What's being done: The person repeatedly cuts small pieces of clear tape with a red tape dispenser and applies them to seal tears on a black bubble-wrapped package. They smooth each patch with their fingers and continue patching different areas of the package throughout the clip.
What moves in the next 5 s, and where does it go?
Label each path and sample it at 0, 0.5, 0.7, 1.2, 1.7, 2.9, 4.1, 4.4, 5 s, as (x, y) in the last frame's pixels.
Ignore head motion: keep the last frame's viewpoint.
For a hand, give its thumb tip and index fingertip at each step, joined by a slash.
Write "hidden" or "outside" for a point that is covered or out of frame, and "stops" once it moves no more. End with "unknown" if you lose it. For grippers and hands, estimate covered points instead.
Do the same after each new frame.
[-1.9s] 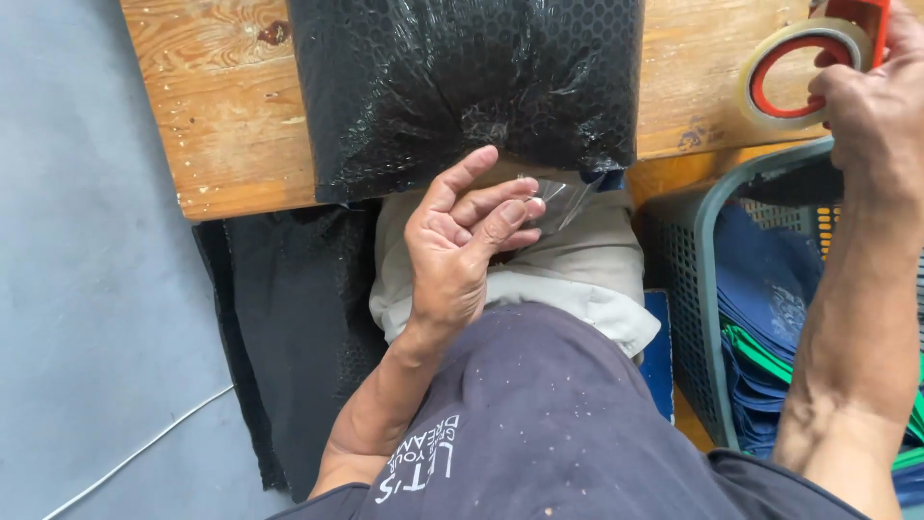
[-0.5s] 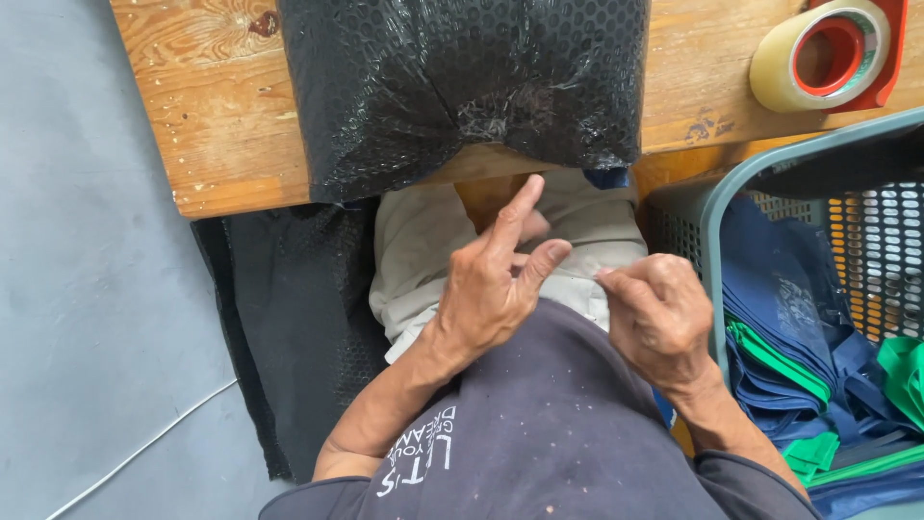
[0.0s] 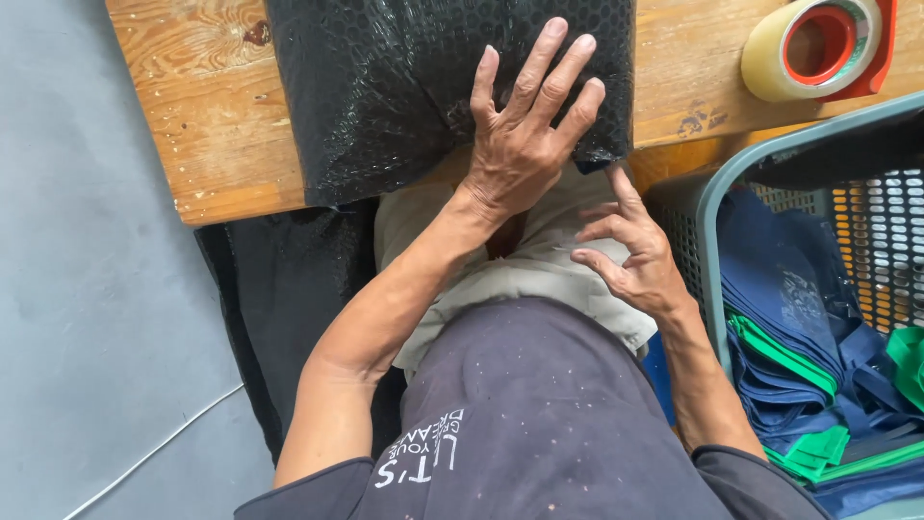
black bubble-wrapped package: (455, 84) (462, 74) (458, 73) (456, 71) (450, 68) (444, 58) stops
piece of clear tape: (564, 228) (558, 196) (578, 212) (589, 191) (572, 189) (601, 165) (580, 166) stops
left hand: (584, 99)/(599, 82) (579, 119)/(591, 105) (588, 99)/(588, 104) (583, 96)/(581, 109) (592, 108)/(579, 130) (583, 113)/(592, 114) (582, 117)/(586, 127) (575, 117)/(585, 127) (570, 118)/(572, 132)
right hand: (575, 256)/(582, 244) (564, 222)/(564, 211) (588, 239)/(590, 221) (597, 213)/(603, 208) (576, 204)/(580, 198) (612, 189)/(607, 181) (590, 132)/(582, 109) (590, 131)/(582, 112) (594, 136)/(582, 117)

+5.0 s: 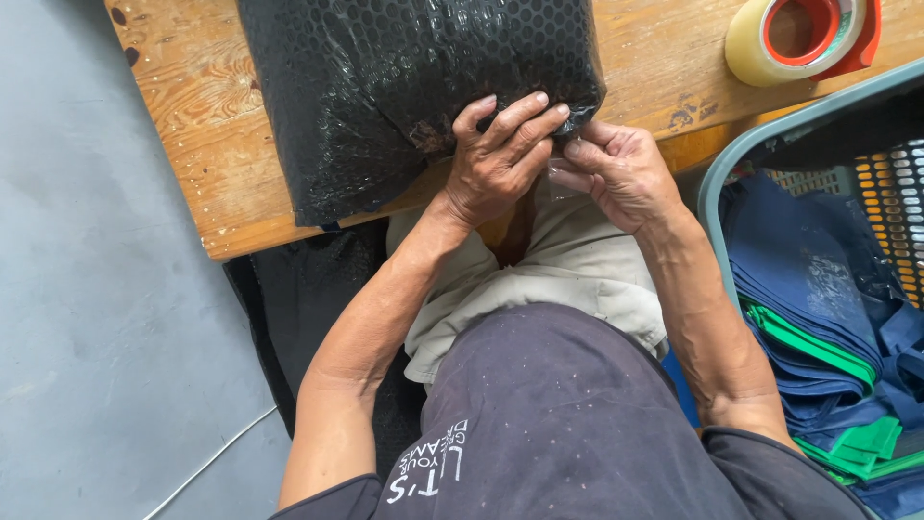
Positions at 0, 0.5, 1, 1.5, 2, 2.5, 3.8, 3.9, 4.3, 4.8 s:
piece of clear tape: (564, 179) (571, 175) (560, 170) (557, 150) (552, 114) hidden hidden hidden hidden hidden
left hand: (549, 134)/(552, 147) (552, 133)/(561, 140) (545, 155)/(558, 142) (549, 138)/(549, 142) (553, 128)/(537, 124) (532, 111)/(517, 101) (521, 103)/(514, 110) (524, 113)/(509, 112) (507, 120)/(460, 74) (438, 55)/outside
right hand: (573, 149)/(562, 131) (579, 166)/(595, 144) (581, 177)/(574, 157) (569, 159)/(565, 143) (558, 96)/(563, 95) (537, 101)/(583, 41) (533, 141)/(575, 61) (538, 144)/(601, 59) (577, 146)/(563, 123) (568, 115)/(553, 106)

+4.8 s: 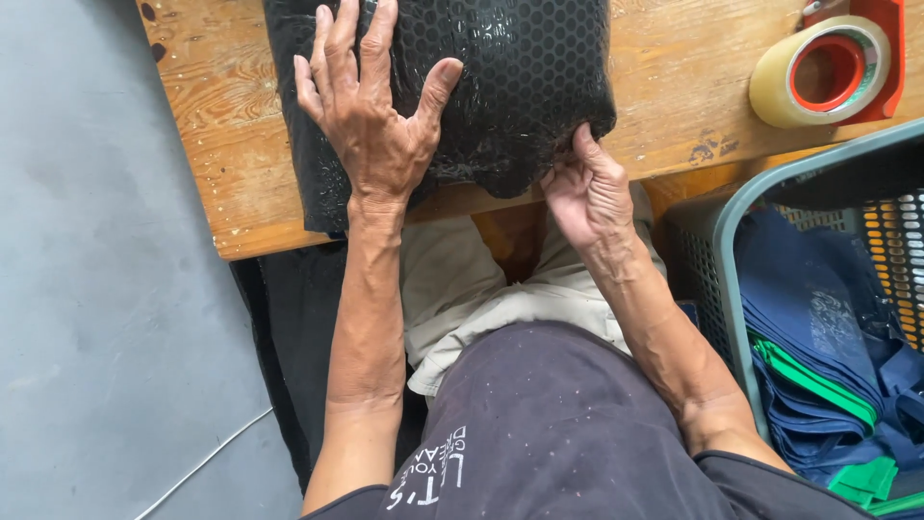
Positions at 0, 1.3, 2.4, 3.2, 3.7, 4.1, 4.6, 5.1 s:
black bubble-wrapped package: (445, 90) (440, 95) (555, 99) (531, 98) stops
left hand: (464, 66)/(395, 6) (457, 68)/(389, 3) (460, 237)/(425, 192) (452, 203)/(411, 186) (439, 218)/(412, 198) (418, 234)/(408, 218) (425, 216)/(398, 196) (447, 190)/(414, 186)
right hand: (585, 132)/(570, 122) (566, 136)/(560, 117) (486, 154)/(497, 123) (480, 179)/(490, 135) (439, 173)/(480, 128) (446, 156)/(482, 130) (440, 146)/(482, 127) (455, 158)/(482, 122)

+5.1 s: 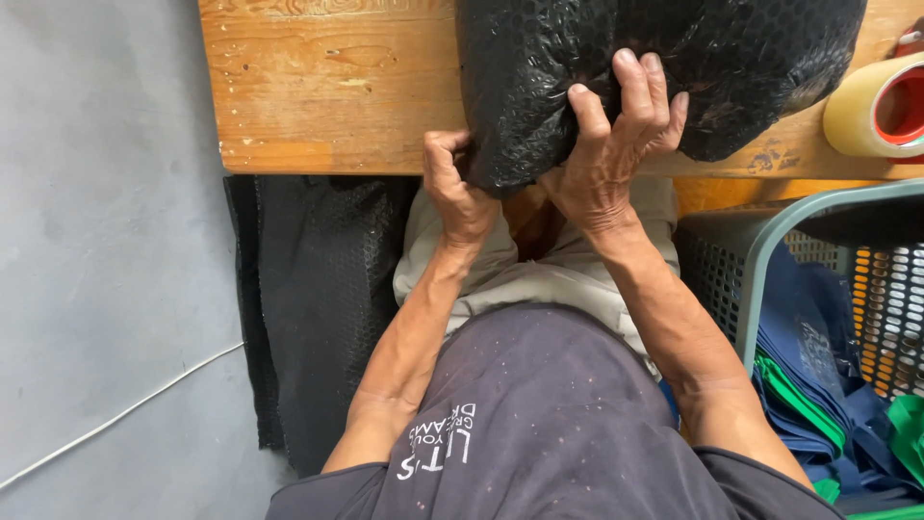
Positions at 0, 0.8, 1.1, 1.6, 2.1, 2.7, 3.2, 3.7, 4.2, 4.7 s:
black bubble-wrapped package: (650, 69) (663, 62) (667, 68) (661, 65) (659, 66) (663, 63) (644, 65) (655, 105) stops
red tape dispenser with clear tape roll: (882, 104) (882, 104) (882, 104) (882, 104) (882, 104) (882, 104) (882, 104) (887, 167) (639, 257) (607, 272)
left hand: (509, 154)/(478, 141) (519, 181)/(508, 163) (502, 166)/(514, 160) (502, 159)/(479, 153) (505, 161)/(486, 159) (529, 151)/(486, 130) (515, 143)/(475, 131) (527, 236)/(507, 223) (582, 246)/(591, 210) (550, 243)/(554, 216)
right hand: (521, 120)/(573, 86) (523, 115)/(576, 76) (553, 135)/(575, 78) (508, 133)/(598, 59) (527, 109)/(594, 60) (533, 108)/(589, 63) outside (915, 195)/outside (673, 255)/(672, 257) (638, 269)/(631, 241)

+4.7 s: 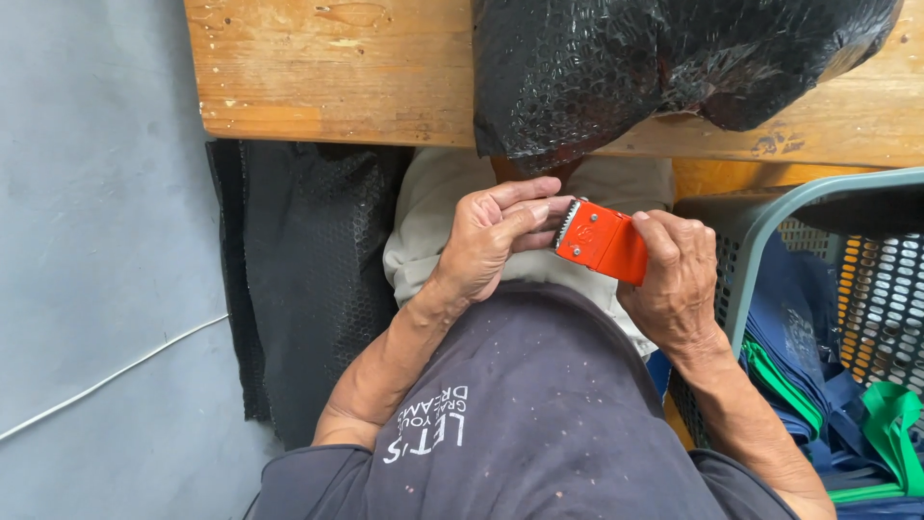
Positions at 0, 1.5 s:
red tape dispenser with clear tape roll: (606, 243) (613, 262)
left hand: (550, 208)/(555, 182) (480, 217)/(464, 177)
right hand: (637, 241)/(634, 209) (655, 259)/(609, 231)

